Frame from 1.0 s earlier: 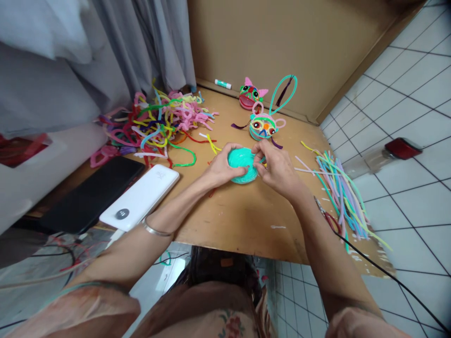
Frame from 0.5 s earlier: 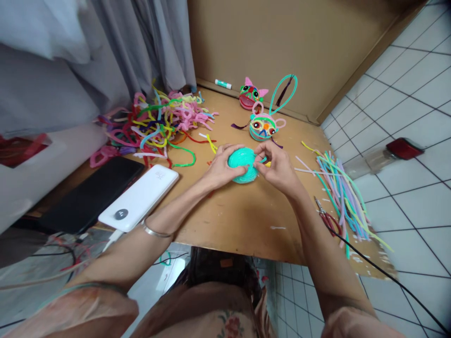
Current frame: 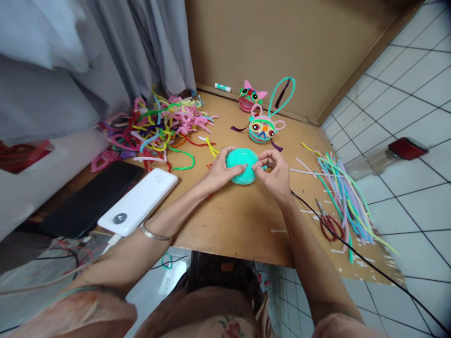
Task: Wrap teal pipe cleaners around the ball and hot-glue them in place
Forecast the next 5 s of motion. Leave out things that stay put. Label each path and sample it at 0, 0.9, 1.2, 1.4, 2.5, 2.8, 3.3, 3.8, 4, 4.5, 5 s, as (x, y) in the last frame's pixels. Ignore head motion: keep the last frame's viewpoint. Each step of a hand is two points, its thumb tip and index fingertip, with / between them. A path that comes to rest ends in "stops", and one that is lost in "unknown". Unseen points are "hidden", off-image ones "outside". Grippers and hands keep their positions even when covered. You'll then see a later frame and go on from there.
yellow hot glue gun: (271, 168) (271, 168) (271, 168) (271, 168) (271, 168) (277, 173) (279, 169) (283, 156) stops
short teal pipe cleaner piece: (263, 166) (263, 171) (263, 173) (263, 174) (244, 201) stops
right hand: (255, 167)/(259, 160) (254, 170)/(260, 167) (254, 172)/(258, 167) (255, 173)/(257, 166) (265, 173)/(263, 172) (283, 163)/(286, 174) (275, 173)/(284, 174) (278, 166)/(289, 160) stops

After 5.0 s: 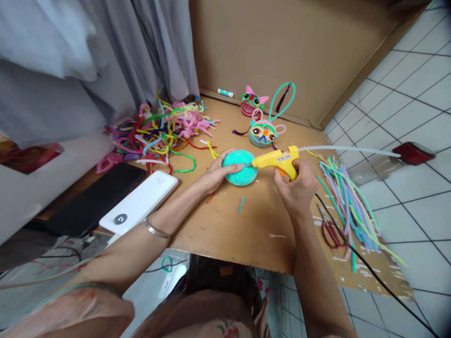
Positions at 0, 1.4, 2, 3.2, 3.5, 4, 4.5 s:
yellow hot glue gun: (280, 161) (281, 161) (293, 161) (280, 163) (280, 162) (280, 163) (289, 161)
right hand: (277, 171)/(288, 165) (278, 171)/(288, 169) (286, 169)/(297, 168) (279, 174)/(288, 170) (280, 173)/(289, 170) (280, 174)/(288, 170) (283, 170)/(294, 170)

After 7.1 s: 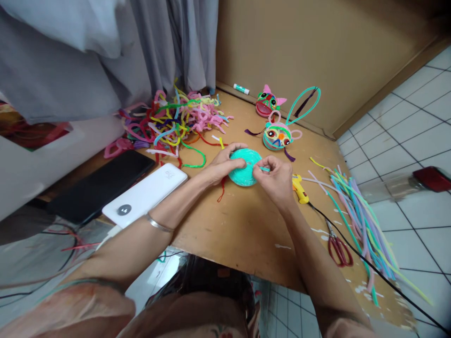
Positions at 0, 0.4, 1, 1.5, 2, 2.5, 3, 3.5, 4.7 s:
left hand: (245, 165)/(246, 149) (245, 166)/(244, 149) (249, 169)/(247, 151) stops

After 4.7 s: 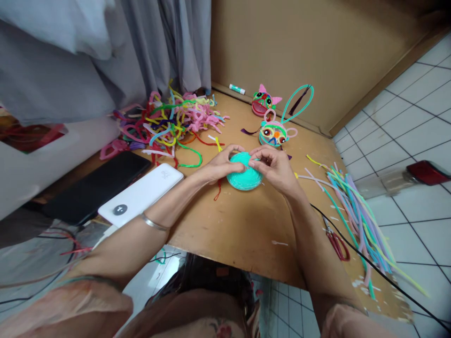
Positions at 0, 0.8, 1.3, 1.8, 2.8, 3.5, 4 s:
right hand: (245, 162)/(249, 164) (250, 163)/(254, 162) (252, 162)/(254, 162) (252, 166)/(256, 165) (249, 164)/(254, 166) (252, 173)/(259, 165) (250, 172)/(260, 163)

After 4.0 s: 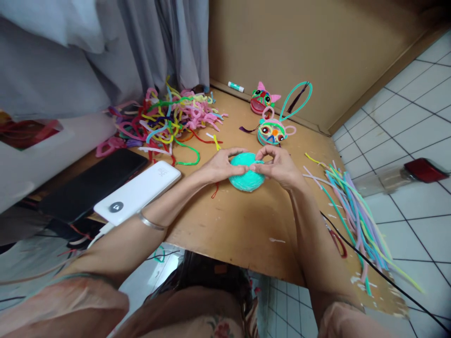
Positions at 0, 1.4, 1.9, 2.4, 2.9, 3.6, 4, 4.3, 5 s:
left hand: (249, 171)/(249, 153) (241, 171)/(244, 155) (246, 157)/(245, 151) (246, 160)/(246, 151) (250, 164)/(247, 152) (247, 165)/(250, 153) (247, 172)/(250, 154) stops

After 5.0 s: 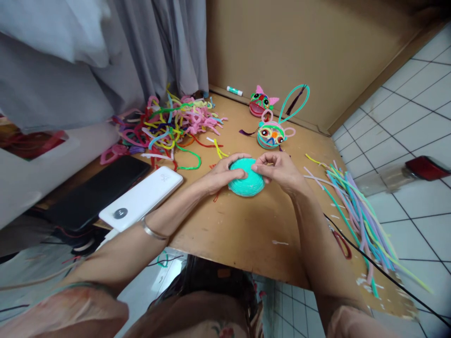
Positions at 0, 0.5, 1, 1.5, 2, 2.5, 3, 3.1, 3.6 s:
left hand: (247, 175)/(250, 158) (244, 167)/(242, 158) (244, 165)/(245, 159) (248, 167)/(246, 158) (250, 171)/(248, 158) (251, 172)/(249, 158) (252, 176)/(246, 161) (251, 175)/(248, 162) (253, 171)/(252, 161)
right hand: (246, 168)/(257, 169) (248, 173)/(257, 166) (249, 179)/(255, 168) (250, 178)/(256, 168) (251, 167)/(254, 168) (250, 170)/(255, 167) (255, 170)/(260, 168) (254, 172)/(260, 170) (252, 175)/(260, 172)

